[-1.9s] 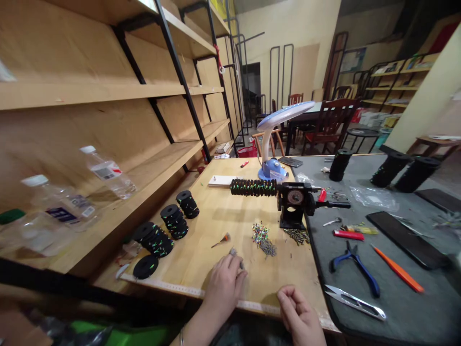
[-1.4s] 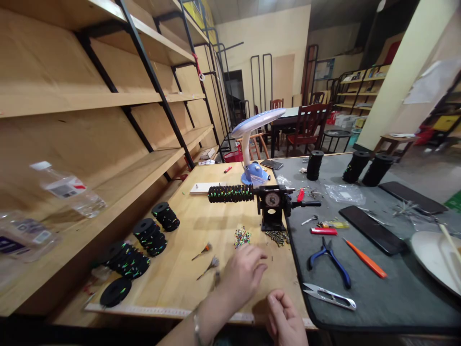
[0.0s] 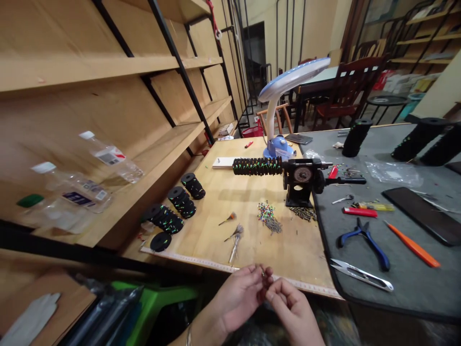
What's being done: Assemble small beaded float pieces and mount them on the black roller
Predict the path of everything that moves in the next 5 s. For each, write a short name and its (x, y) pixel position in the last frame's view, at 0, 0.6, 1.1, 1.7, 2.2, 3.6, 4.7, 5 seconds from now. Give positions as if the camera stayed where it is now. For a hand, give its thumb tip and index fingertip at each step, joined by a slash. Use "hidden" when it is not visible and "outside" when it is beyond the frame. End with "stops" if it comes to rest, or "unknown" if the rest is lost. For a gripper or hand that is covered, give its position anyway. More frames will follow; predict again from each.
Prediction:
bundle of silver wire-threaded beads: (235, 248) (235, 248) (235, 248) (235, 248) (235, 248) hidden (234, 240) (237, 238)
left hand: (263, 269)/(264, 270) (263, 269)/(265, 271) (264, 270)/(265, 272) (265, 272)/(267, 273) (266, 279)/(263, 279) (203, 261)/(201, 267) (234, 258)/(238, 260) (242, 240)/(238, 231)
right hand: (269, 289)/(271, 302) (261, 288)/(269, 300) (261, 290)/(270, 301) (264, 285)/(269, 298) (267, 280)/(267, 292) (259, 230)/(252, 231) (255, 281)/(257, 297) (268, 273)/(268, 287)

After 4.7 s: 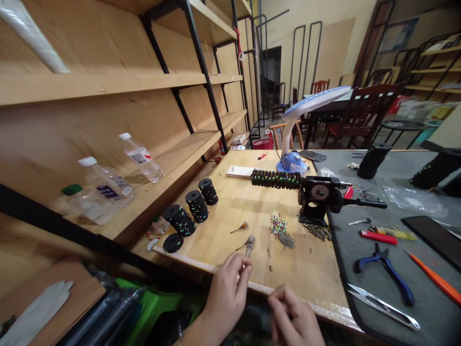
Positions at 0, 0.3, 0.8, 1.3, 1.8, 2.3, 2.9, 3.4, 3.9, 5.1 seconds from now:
bundle of silver wire-threaded beads: (249, 251) (249, 249) (250, 258) (260, 300) (256, 300) (257, 302) (257, 302) (257, 302) (257, 302) (260, 306)
left hand: (251, 269)/(254, 272) (255, 252)/(251, 242) (248, 263)/(253, 257) (271, 301)/(267, 308) (268, 299)/(262, 309) (268, 301)/(262, 310) (268, 301)/(262, 312) (268, 304)/(263, 312) (267, 303)/(263, 312) (268, 309)/(267, 316)
right hand: (272, 296)/(271, 314) (284, 290)/(281, 305) (287, 286)/(283, 300) (279, 297)/(277, 309) (275, 309)/(277, 327) (271, 321)/(271, 337) (271, 320)/(270, 333) (272, 316)/(270, 326) (275, 327)/(272, 334) (272, 315)/(271, 314)

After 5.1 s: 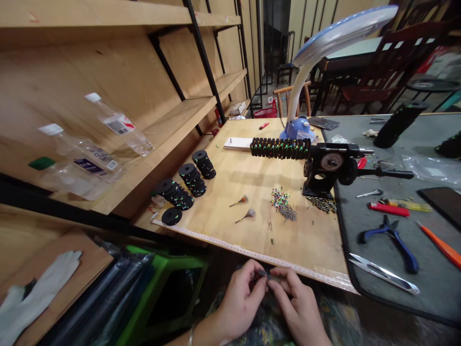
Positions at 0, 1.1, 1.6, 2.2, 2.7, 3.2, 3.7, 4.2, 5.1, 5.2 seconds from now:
bundle of silver wire-threaded beads: (260, 273) (259, 278) (256, 279) (253, 253) (251, 259) (258, 266) (260, 268) (260, 271) stops
left hand: (268, 276)/(267, 282) (269, 285)/(269, 285) (269, 279)/(271, 284) (262, 255)/(260, 258) (262, 260)/(256, 266) (270, 271)/(262, 278) (270, 272)/(263, 279) (271, 275)/(264, 281) (269, 279)/(266, 285) (269, 279)/(267, 286)
right hand: (272, 281)/(270, 279) (277, 273)/(277, 282) (277, 273)/(275, 281) (275, 278)/(278, 289) (280, 278)/(282, 288) (273, 280)/(272, 287) (270, 282)/(268, 291) (269, 281)/(268, 290) (275, 273)/(272, 277) (277, 271)/(275, 279)

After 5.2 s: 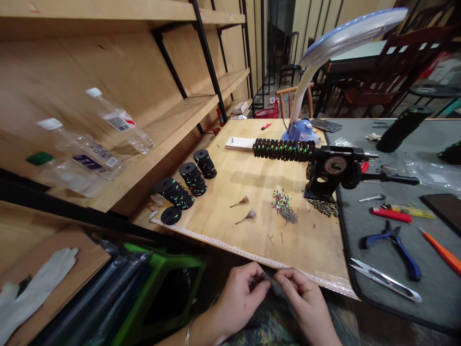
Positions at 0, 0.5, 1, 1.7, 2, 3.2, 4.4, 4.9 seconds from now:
bundle of silver wire-threaded beads: (260, 278) (261, 277) (264, 279) (261, 276) (257, 276) (256, 259) (262, 240) (241, 230)
left hand: (269, 282)/(267, 289) (270, 283)/(269, 289) (272, 285)/(271, 292) (270, 285)/(271, 286) (271, 277)/(273, 283) (268, 261)/(265, 262) (276, 242)/(276, 252) (232, 223)/(237, 213)
right hand: (277, 275)/(275, 283) (280, 275)/(278, 284) (277, 275)/(274, 282) (283, 273)/(280, 282) (278, 276)/(275, 282) (291, 270)/(290, 280) (274, 248)/(276, 253) (294, 242)/(292, 253)

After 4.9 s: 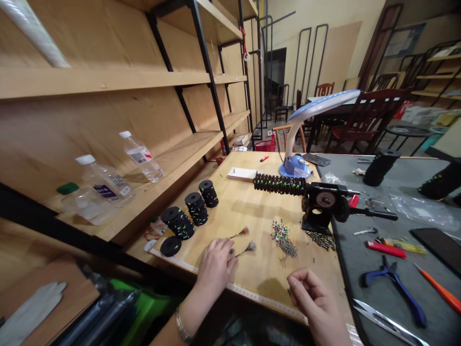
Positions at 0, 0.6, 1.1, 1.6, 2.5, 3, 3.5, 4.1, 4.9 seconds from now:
bundle of silver wire-threaded beads: (240, 262) (222, 253) stops
gray fan-shaped bundle of float stoppers: (250, 247) (266, 268) (274, 299) (275, 306) (264, 303) (263, 303) (265, 309) (270, 315) (267, 312)
left hand: (232, 255)/(237, 245) (267, 274)/(266, 270) (284, 307)/(272, 309) (282, 314)/(274, 317) (284, 310)/(275, 315) (283, 307)/(274, 314) (276, 312)/(274, 317) (280, 317)/(282, 324) (288, 322)/(281, 323)
right hand: (291, 276)/(291, 289) (289, 291)/(288, 301) (284, 300)/(282, 310) (284, 305)/(284, 314) (284, 317)/(284, 334) (283, 314)/(283, 333) (283, 313)/(284, 332) (287, 308)/(283, 319) (293, 303)/(290, 315)

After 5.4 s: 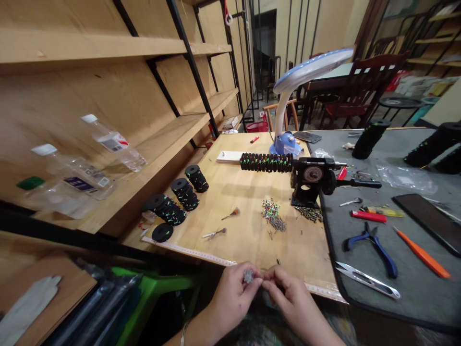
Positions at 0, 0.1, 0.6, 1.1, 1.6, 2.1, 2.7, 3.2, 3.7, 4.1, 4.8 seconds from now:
gray fan-shaped bundle of float stoppers: (248, 277) (242, 276) (215, 262) (220, 259) (241, 262) (245, 247) (249, 232) stops
silver thread snips: (368, 280) (368, 280) (368, 280) (368, 280) (368, 280) (368, 280) (368, 280) (359, 277) (319, 315) (322, 322) hidden
left hand: (263, 279)/(262, 284) (259, 280)/(256, 287) (229, 273)/(229, 277) (240, 267)/(237, 271) (254, 268)/(255, 273) (253, 246)/(258, 239) (296, 281)/(291, 292) (288, 283)/(288, 295) (289, 283)/(288, 295) (293, 298)/(294, 311) (298, 304)/(300, 316)
right hand: (263, 280)/(264, 290) (260, 281)/(262, 295) (269, 246)/(263, 251) (276, 242)/(268, 244) (260, 277)/(259, 284) (288, 262)/(286, 266) (335, 270)/(327, 269) (378, 292)/(370, 290) (321, 301)/(302, 314) (323, 307)/(306, 322) (341, 329)/(329, 328)

